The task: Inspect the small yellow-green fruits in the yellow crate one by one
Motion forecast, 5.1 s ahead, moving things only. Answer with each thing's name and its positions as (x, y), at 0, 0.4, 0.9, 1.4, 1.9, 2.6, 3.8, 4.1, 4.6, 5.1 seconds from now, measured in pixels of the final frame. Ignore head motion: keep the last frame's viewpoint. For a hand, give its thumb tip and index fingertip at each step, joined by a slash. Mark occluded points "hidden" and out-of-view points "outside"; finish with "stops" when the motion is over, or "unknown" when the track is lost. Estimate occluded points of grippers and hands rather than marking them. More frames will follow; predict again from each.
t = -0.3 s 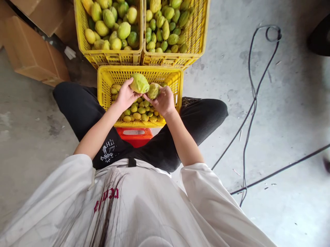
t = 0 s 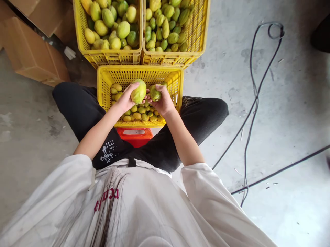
left hand: (137, 77)/(142, 81) (131, 75)/(139, 78) (140, 82)/(135, 81) (136, 79)/(137, 84) (135, 80)/(137, 77) (138, 79)/(138, 81) (132, 78)/(141, 77) (136, 78)/(138, 77) stops

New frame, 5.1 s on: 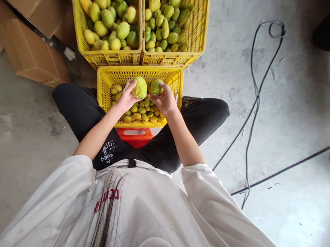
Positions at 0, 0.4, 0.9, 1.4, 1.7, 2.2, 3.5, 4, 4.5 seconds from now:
large light-green fruit: (139, 88) (137, 91) (136, 86) (136, 92) (137, 88) (136, 92) (136, 90) (140, 94) (140, 97)
small olive-green fruit: (156, 88) (154, 93) (155, 87) (152, 95) (155, 92) (154, 94) (154, 97) (154, 93) (155, 97)
left hand: (135, 79)/(138, 76) (137, 81)/(139, 83) (127, 76)/(137, 76) (131, 79)/(141, 81) (130, 81)/(137, 77) (130, 76)/(140, 83) (130, 80)/(139, 80) (142, 84)/(144, 84) (136, 85)/(143, 90)
right hand: (157, 80)/(158, 84) (150, 86)/(153, 84) (156, 82)/(158, 81) (148, 85)/(151, 87) (155, 80)/(156, 84) (153, 82)/(152, 89) (149, 85)/(154, 89) (154, 84)/(157, 87) (156, 84)/(155, 89)

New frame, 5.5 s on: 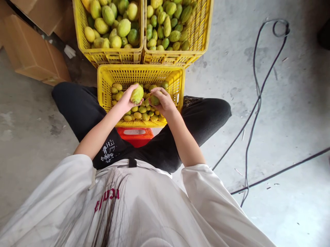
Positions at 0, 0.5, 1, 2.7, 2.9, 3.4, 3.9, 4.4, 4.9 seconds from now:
large light-green fruit: (137, 94) (135, 90) (134, 95) (116, 9) stops
left hand: (137, 83)/(140, 88) (131, 81)/(136, 84) (133, 85)/(135, 88) (136, 125)/(136, 126) (136, 125)/(134, 125) (134, 125)/(132, 122) (132, 124)/(129, 118) (132, 122)/(126, 117) unknown

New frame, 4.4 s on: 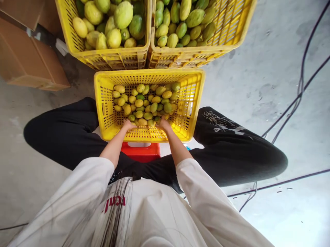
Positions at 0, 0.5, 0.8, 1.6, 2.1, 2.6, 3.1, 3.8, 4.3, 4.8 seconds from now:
smooth oval yellow fruit: hidden hidden (140, 120) (121, 155) (114, 157) (125, 142) (131, 131) (130, 134) (134, 132) (131, 134)
blemished yellow fruit: hidden hidden (152, 122) (161, 153) (160, 156) (155, 146) (157, 131) (154, 132) (152, 135) (155, 132)
right hand: (156, 126)/(161, 118) (153, 128)/(154, 123) (147, 121)/(149, 115) (170, 158)/(158, 138) (167, 153)/(160, 142) (156, 146)/(151, 133) (158, 129)/(156, 124) (157, 130)/(157, 124) (148, 132)/(150, 126) (154, 129)/(154, 124)

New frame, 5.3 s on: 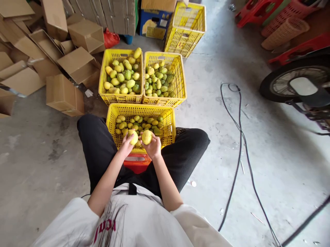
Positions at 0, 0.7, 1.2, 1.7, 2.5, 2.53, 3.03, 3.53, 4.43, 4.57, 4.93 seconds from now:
smooth oval yellow fruit: (133, 137) (132, 139) (133, 135) (132, 138) (135, 138) (135, 138) (135, 139) (135, 137) (132, 137) (131, 137) (133, 145)
right hand: (151, 134)/(149, 132) (144, 136)/(146, 132) (151, 135)/(151, 132) (147, 134)/(147, 133) (147, 133)/(148, 134) (148, 132)/(148, 134) (149, 134)/(149, 133) (151, 134)/(149, 133) (147, 135)/(148, 133) (147, 134)/(149, 133) (144, 135)/(146, 135)

